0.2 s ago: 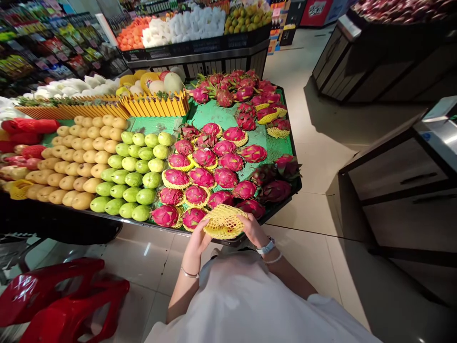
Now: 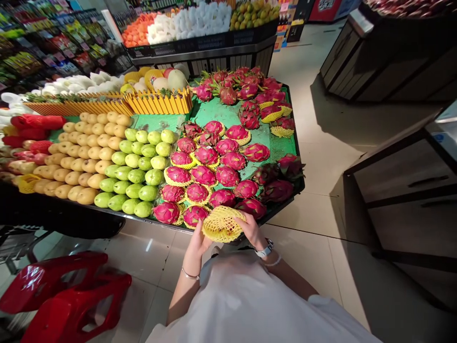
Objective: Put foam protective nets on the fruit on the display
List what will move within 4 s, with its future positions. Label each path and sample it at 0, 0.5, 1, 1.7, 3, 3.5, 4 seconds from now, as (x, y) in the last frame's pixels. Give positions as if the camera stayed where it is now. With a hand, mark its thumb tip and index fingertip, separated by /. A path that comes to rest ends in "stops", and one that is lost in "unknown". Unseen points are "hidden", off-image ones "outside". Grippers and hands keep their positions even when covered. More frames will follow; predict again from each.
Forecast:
pale yellow foam net: (223, 225) (200, 230) (181, 227) (185, 217) (212, 218) (221, 206) (218, 207)
pink dragon fruit: (221, 198) (221, 198) (221, 198) (222, 195) (213, 204) (223, 195) (220, 200)
left hand: (202, 215)/(218, 214) (190, 224)/(198, 217) (168, 224)/(178, 215) (175, 213)/(183, 204) unknown
right hand: (232, 216)/(227, 213) (221, 225)/(220, 208) (218, 208)/(213, 192) (220, 205)/(223, 184) (227, 202)/(227, 188) (227, 194)/(229, 185) (219, 198)/(229, 189)

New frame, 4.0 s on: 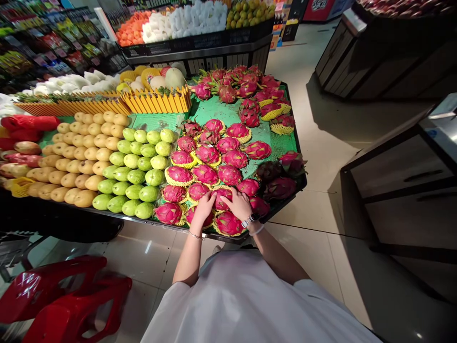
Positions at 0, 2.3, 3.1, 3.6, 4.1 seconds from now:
bright yellow foam net: hidden (330, 263) (214, 208) (217, 207) (213, 209)
left hand: (218, 193)/(217, 193) (231, 222)/(237, 216) (198, 212)/(211, 207) (205, 211)/(213, 206) (199, 210)/(212, 203)
right hand: (222, 197)/(231, 188) (330, 287)/(363, 287) (235, 215)/(226, 210) (226, 226)/(214, 226) (224, 225)/(215, 215)

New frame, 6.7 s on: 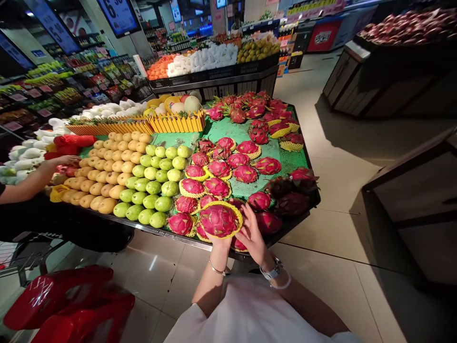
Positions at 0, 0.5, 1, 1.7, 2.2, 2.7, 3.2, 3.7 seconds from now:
bright yellow foam net: (233, 217) (232, 209) (240, 195) stops
pink dragon fruit: (218, 220) (235, 198) (241, 187) stops
yellow foam net: hidden hidden hidden hidden hidden hidden (255, 223) (250, 212)
right hand: (233, 232)/(245, 204) (238, 208)/(246, 193) (241, 195)/(252, 186) (341, 244)/(336, 236) unknown

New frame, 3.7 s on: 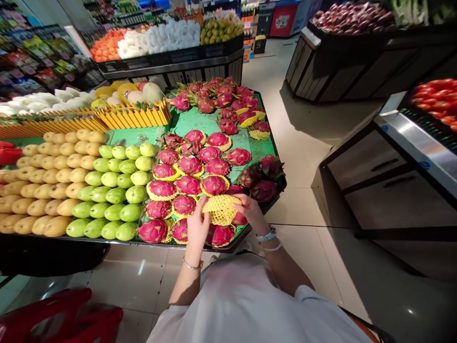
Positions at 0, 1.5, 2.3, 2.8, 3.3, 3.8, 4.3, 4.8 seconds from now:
yellow foam net: (222, 210) (232, 207) (226, 216) (221, 220) (222, 220) (221, 215) (204, 219) (202, 221)
left hand: (205, 212)/(205, 198) (209, 215)/(213, 199) (211, 220)/(214, 204) unknown
right hand: (233, 204)/(230, 198) (252, 201)/(244, 192) (241, 207)/(235, 204) (230, 210)/(229, 195) (223, 227)/(216, 217) (222, 218)/(218, 217) (228, 169)/(211, 161) (219, 169)/(218, 162)

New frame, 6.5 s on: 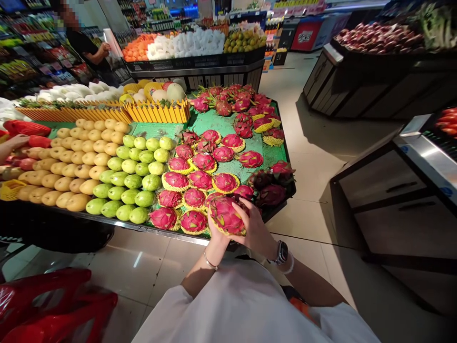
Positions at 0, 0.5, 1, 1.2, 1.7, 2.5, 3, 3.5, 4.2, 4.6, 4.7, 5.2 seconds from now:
yellow foam net: (223, 230) (220, 208) (228, 170) (230, 171) (232, 174) (240, 172) stops
pink dragon fruit: (227, 214) (228, 198) (227, 162) (229, 164) stops
yellow foam net: hidden hidden hidden hidden hidden hidden hidden (289, 241) (229, 203) (218, 206) (218, 207) (221, 220)
left hand: (210, 205)/(225, 198) (212, 192)/(216, 187) (218, 150)/(217, 154) (223, 158)/(220, 159) (226, 155)/(219, 159) (231, 161)/(229, 155) unknown
right hand: (229, 232)/(234, 202) (242, 199)/(239, 187) (232, 160)/(236, 154) (234, 162)/(236, 159) (235, 161)/(237, 166) (314, 247)/(305, 240) unknown

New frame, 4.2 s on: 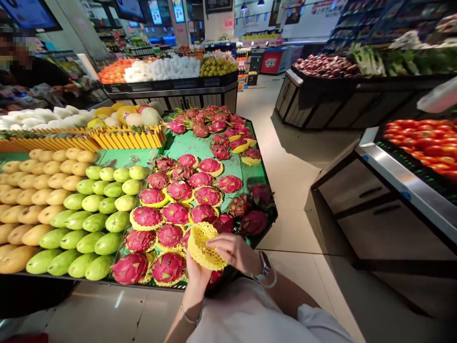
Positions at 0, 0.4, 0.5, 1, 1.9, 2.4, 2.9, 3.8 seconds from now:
yellow foam net: (206, 246) (196, 246) (197, 248) (199, 265) (182, 223) (183, 240) (199, 189) (205, 185)
pink dragon fruit: (201, 179) (201, 179) (201, 179) (196, 183) (196, 204) (183, 223) (198, 176) (199, 179)
left hand: (192, 242)/(198, 238) (181, 250)/(186, 236) (182, 253)/(185, 239) (183, 271)/(187, 256) (162, 232)/(171, 213) unknown
right hand: (216, 246)/(203, 241) (230, 187)/(226, 173) (221, 181)/(217, 172) (191, 183)/(190, 177) (195, 215)/(193, 182) (191, 243)/(197, 194) (206, 179)/(201, 173) (203, 178)/(204, 175)

